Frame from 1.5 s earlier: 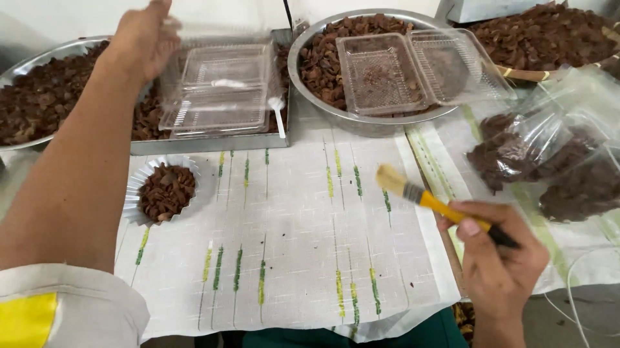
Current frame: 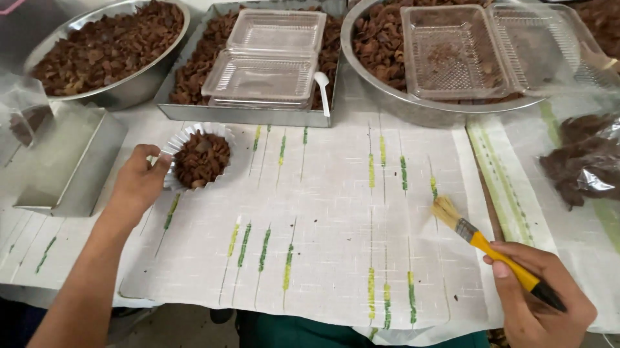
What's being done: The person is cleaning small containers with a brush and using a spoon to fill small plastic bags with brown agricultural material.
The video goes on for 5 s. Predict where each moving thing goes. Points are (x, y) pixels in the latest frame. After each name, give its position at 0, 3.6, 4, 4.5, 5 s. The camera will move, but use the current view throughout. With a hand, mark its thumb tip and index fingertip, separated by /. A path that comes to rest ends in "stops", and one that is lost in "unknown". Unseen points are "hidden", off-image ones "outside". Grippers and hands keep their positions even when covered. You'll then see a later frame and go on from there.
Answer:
yellow-handled brush: (489, 248) (383, 226) (401, 233) (389, 231) (386, 239)
fluted metal cup of brown husks: (199, 158) (346, 219) (341, 221) (342, 224) (347, 225)
right hand: (497, 255)/(497, 243) (390, 265)/(379, 238) (425, 259)/(409, 236) (397, 255)/(387, 235) (401, 254)/(394, 238)

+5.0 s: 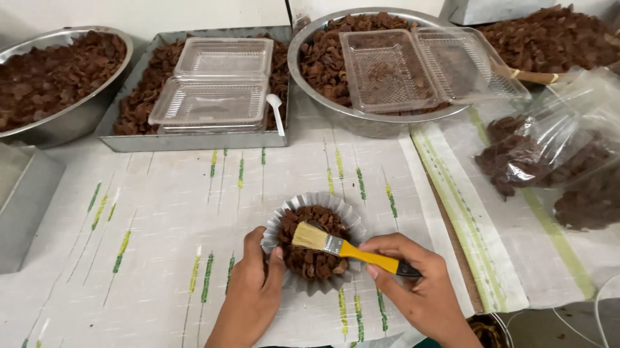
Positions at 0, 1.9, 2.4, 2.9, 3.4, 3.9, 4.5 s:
yellow-handled brush: (354, 252) (343, 260) stops
small clear plastic bag: hidden hidden hidden hidden (324, 268) (295, 264) (287, 293)
left hand: (278, 251)/(272, 233) (282, 252)/(272, 233) (282, 254)/(275, 234) (278, 253)/(269, 235) (305, 287)/(327, 256) (257, 247)/(265, 281) (268, 313)/(277, 310)

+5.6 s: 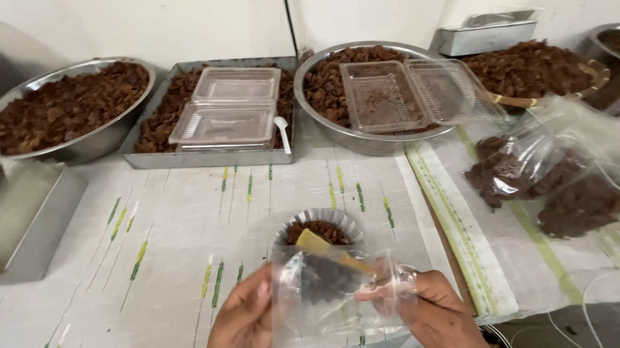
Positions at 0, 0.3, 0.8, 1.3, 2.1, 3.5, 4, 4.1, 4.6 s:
yellow-handled brush: (347, 261) (347, 261) (347, 261) (347, 261) (347, 261) (371, 259) (356, 205) (327, 195) (377, 76)
small clear plastic bag: (339, 293) (345, 292) (345, 294) (342, 294) (308, 285) (284, 264) (284, 267) (281, 267) (278, 267)
left hand: (271, 287)/(288, 278) (277, 301)/(309, 273) (286, 293)/(303, 275) (276, 280)/(291, 255) (331, 318)/(298, 251) (305, 292)/(273, 234) (303, 295)/(268, 235) (303, 295)/(267, 235) (301, 295)/(263, 236)
right hand: (400, 298)/(387, 287) (390, 300)/(370, 291) (386, 298)/(358, 285) (383, 296)/(365, 284) (329, 286)/(299, 275) (391, 278)/(375, 245) (374, 224)/(363, 208) (346, 207)/(337, 197) (374, 96)/(371, 84)

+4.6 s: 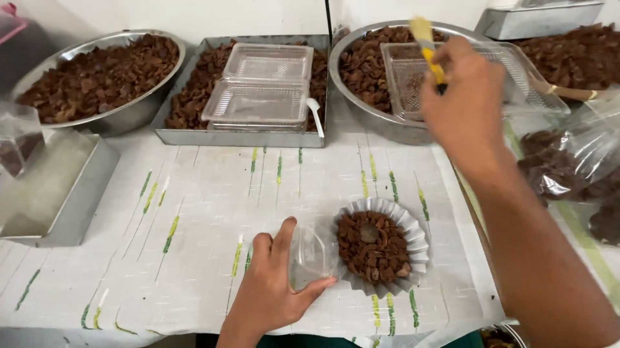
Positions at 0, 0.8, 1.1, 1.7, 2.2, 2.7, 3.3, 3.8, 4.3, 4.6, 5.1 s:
yellow-handled brush: (430, 56) (455, 69) (449, 87) (452, 94) stops
small clear plastic bag: (310, 253) (312, 249) (313, 248) (310, 249) (311, 245) (312, 244) (320, 241) (323, 211) (326, 246) (335, 250) (342, 260)
white plastic spoon: (317, 116) (317, 116) (317, 116) (317, 116) (324, 108) (439, 169) (401, 196) (391, 206) (396, 209) (402, 208) (388, 251)
left hand: (333, 282)/(295, 220) (334, 278)/(295, 216) (334, 277)/(294, 217) (334, 274)/(295, 219) (334, 270)/(292, 215) (335, 269)/(294, 215) (342, 265)/(307, 211) (340, 231)/(314, 186) (349, 269)/(311, 228) (361, 273)/(318, 231) (371, 292)/(321, 234)
right hand: (425, 79)/(424, 65) (460, 85)/(458, 75) (452, 101)/(452, 95) (332, 148)/(324, 130) (332, 117)/(327, 112) (470, 154)/(469, 155) (419, 175)/(415, 178) (404, 185)/(395, 198) (414, 181)/(405, 193) (425, 176)/(415, 189) (417, 255)/(399, 235)

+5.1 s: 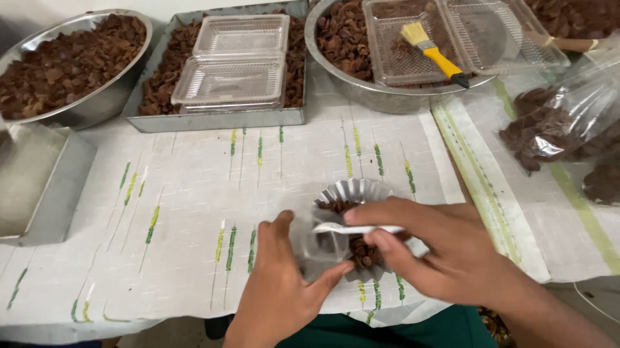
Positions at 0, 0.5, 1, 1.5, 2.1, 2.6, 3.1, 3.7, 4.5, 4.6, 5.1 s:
small clear plastic bag: (318, 242) (302, 267) (299, 252) (303, 249) (326, 239) (322, 236) (297, 243) (297, 235) (299, 231) stops
white plastic spoon: (356, 229) (427, 210) (417, 205) (404, 210) (408, 202) (354, 246) (409, 199) (388, 192) (379, 206) (372, 205) (370, 205)
left hand: (347, 271)/(297, 216) (334, 290)/(275, 246) (326, 272)/(271, 229) (331, 271)/(282, 223) (349, 264)/(308, 219) (352, 264)/(300, 213) (322, 264)/(273, 220) (321, 255)/(273, 212) (323, 253)/(278, 210) stops
right hand: (383, 231)/(364, 212) (447, 219)/(436, 207) (445, 188)/(427, 196) (425, 192)/(409, 199) (448, 179)/(430, 183) (388, 247)/(363, 235) (437, 201)/(426, 190) (406, 178)/(393, 182) (390, 212)/(378, 206) (386, 213)/(370, 200) (389, 207)/(370, 197)

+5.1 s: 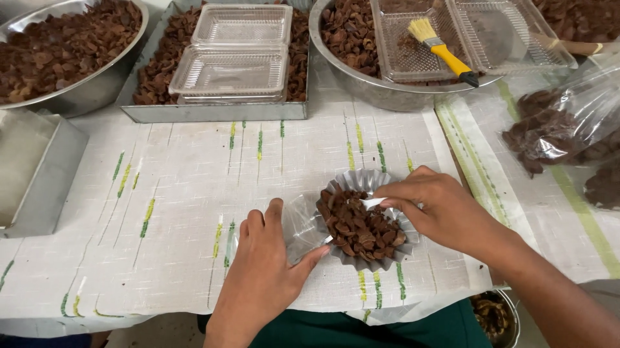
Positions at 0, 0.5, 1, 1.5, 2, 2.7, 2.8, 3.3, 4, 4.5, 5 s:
small clear plastic bag: (303, 226) (319, 229) (327, 236) (326, 240) (328, 240) (311, 232) (311, 230) (333, 227) (308, 237) (307, 228) (304, 226)
white plastic spoon: (374, 202) (391, 195) (343, 236) (399, 199) (389, 222) (389, 210) (389, 209) (375, 207) (389, 180) (383, 208) (377, 207)
left hand: (327, 250)/(281, 203) (343, 251)/(304, 203) (352, 264)/(309, 214) (351, 269)/(306, 220) (353, 269)/(306, 217) (336, 254)/(284, 207) (336, 253)/(285, 206) (359, 256)/(313, 204) (330, 260)/(281, 217) (333, 252)/(284, 208) (330, 249)/(280, 204)
right hand: (392, 205)/(373, 194) (411, 198)/(397, 185) (378, 240)/(346, 223) (453, 194)/(431, 209) (399, 228)/(387, 221) (400, 215)/(387, 205) (404, 210)/(390, 202) (394, 221)/(373, 203) (419, 189)/(400, 176) (397, 212)/(380, 203) (391, 212)/(372, 202)

